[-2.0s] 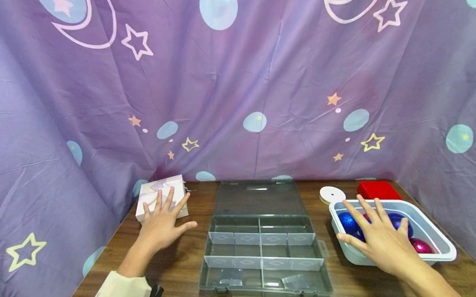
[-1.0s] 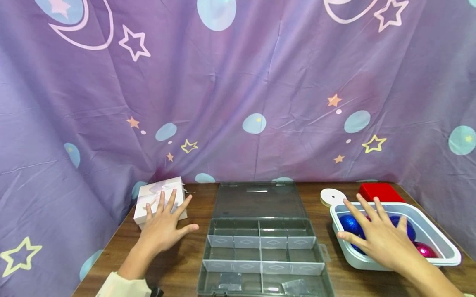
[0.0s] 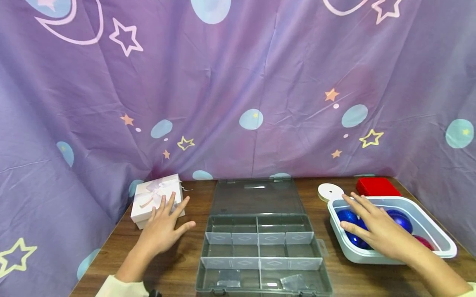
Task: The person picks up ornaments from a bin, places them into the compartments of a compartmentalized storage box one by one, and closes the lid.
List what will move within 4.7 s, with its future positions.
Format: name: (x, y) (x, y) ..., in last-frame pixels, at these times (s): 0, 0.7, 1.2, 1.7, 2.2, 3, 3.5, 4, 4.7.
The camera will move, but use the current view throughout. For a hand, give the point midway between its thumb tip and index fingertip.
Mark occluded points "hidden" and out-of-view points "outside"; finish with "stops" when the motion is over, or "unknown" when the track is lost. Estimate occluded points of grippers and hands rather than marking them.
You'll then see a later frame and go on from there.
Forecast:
matte blue ball ornament: hidden (367, 226) (367, 226) (369, 227) (370, 227) (365, 219) (352, 214) (328, 212) (296, 215)
left hand: (200, 206) (207, 213) (209, 220) (213, 227) stops
right hand: (345, 206) (354, 209) (356, 216) (361, 222) (363, 222) (360, 214) (349, 208) (325, 206) (294, 210)

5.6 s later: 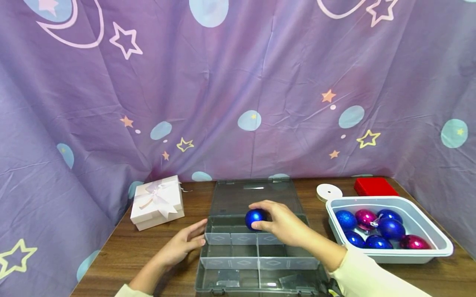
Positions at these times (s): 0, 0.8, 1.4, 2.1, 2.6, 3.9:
matte blue ball ornament: (256, 219) (231, 218) (219, 225) (219, 225) (228, 226) (226, 228)
right hand: (257, 214) (232, 213) (223, 221) (224, 222) (229, 218) (275, 213)

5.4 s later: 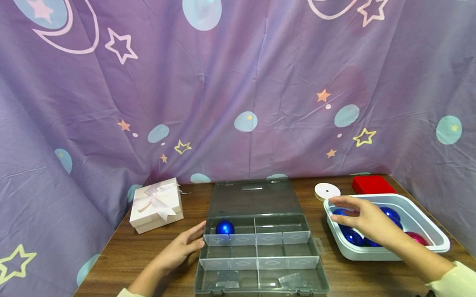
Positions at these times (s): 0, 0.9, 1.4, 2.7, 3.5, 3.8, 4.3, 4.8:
glittery blue ball ornament: (343, 218) (343, 218) (345, 220) (346, 217) (350, 208) (351, 205) (346, 199) (326, 200)
right hand: (333, 207) (341, 212) (341, 216) (342, 211) (346, 204) (347, 201) (343, 195) (325, 194)

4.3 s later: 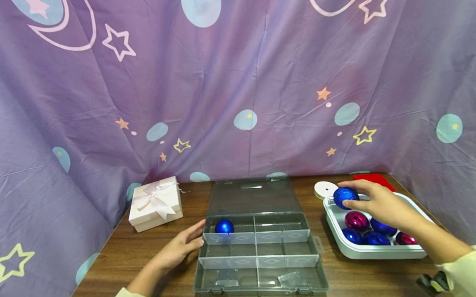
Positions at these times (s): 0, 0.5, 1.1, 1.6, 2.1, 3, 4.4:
glittery blue ball ornament: (346, 198) (326, 199) (299, 203) (277, 207) (264, 212) (246, 221) (241, 227)
right hand: (343, 193) (325, 193) (298, 198) (277, 202) (266, 207) (248, 217) (252, 216)

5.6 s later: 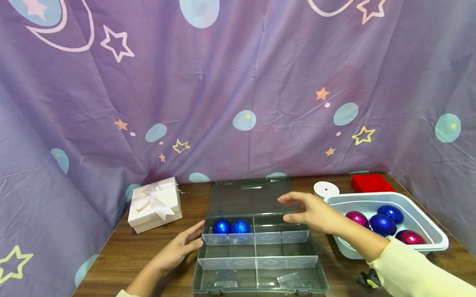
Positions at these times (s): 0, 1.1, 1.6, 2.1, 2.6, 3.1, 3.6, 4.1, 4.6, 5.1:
shiny blue ball ornament: (351, 236) (351, 236) (351, 236) (351, 234) (351, 235) (352, 233) (352, 228) (354, 221) (351, 213) (336, 209)
right hand: (286, 208) (334, 208) (344, 222) (348, 231) (350, 232) (351, 228) (355, 223) (357, 216) (354, 208) (339, 205)

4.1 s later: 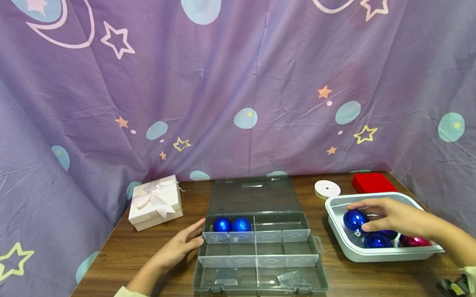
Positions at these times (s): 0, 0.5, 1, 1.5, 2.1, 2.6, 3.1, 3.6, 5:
shiny blue ball ornament: (356, 220) (352, 212) (337, 208) (319, 206) (297, 210) (278, 215) (268, 219) (266, 220) (264, 226)
right hand: (358, 215) (355, 207) (340, 205) (321, 202) (299, 206) (279, 212) (270, 215) stops

